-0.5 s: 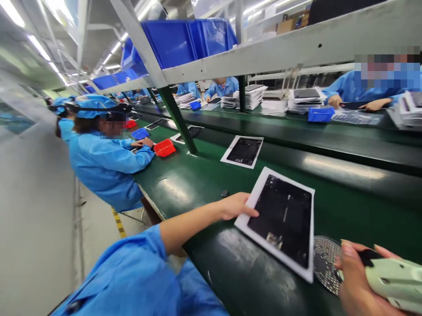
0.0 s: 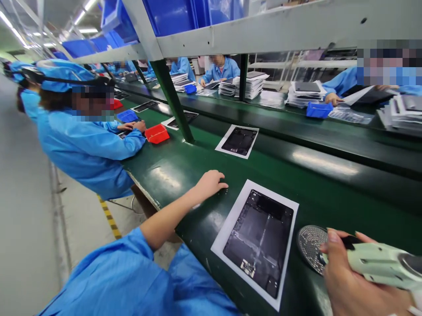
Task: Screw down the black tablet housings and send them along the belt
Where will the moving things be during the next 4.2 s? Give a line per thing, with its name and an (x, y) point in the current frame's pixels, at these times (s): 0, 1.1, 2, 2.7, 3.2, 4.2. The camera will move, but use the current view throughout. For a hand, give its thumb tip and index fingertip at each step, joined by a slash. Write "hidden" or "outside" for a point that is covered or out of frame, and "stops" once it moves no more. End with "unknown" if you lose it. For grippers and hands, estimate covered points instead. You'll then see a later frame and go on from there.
pale green electric screwdriver: (376, 262) (391, 261) (405, 255) (405, 254) (347, 198) (402, 243)
left hand: (227, 187)/(225, 186) (290, 205)/(290, 210) (293, 207)/(289, 210) (294, 208)/(292, 210) stops
right hand: (322, 229)/(350, 234) (342, 230)/(360, 235) (350, 223)/(376, 231) (355, 220)/(383, 228) (314, 186)/(333, 187) (349, 212)/(378, 218)

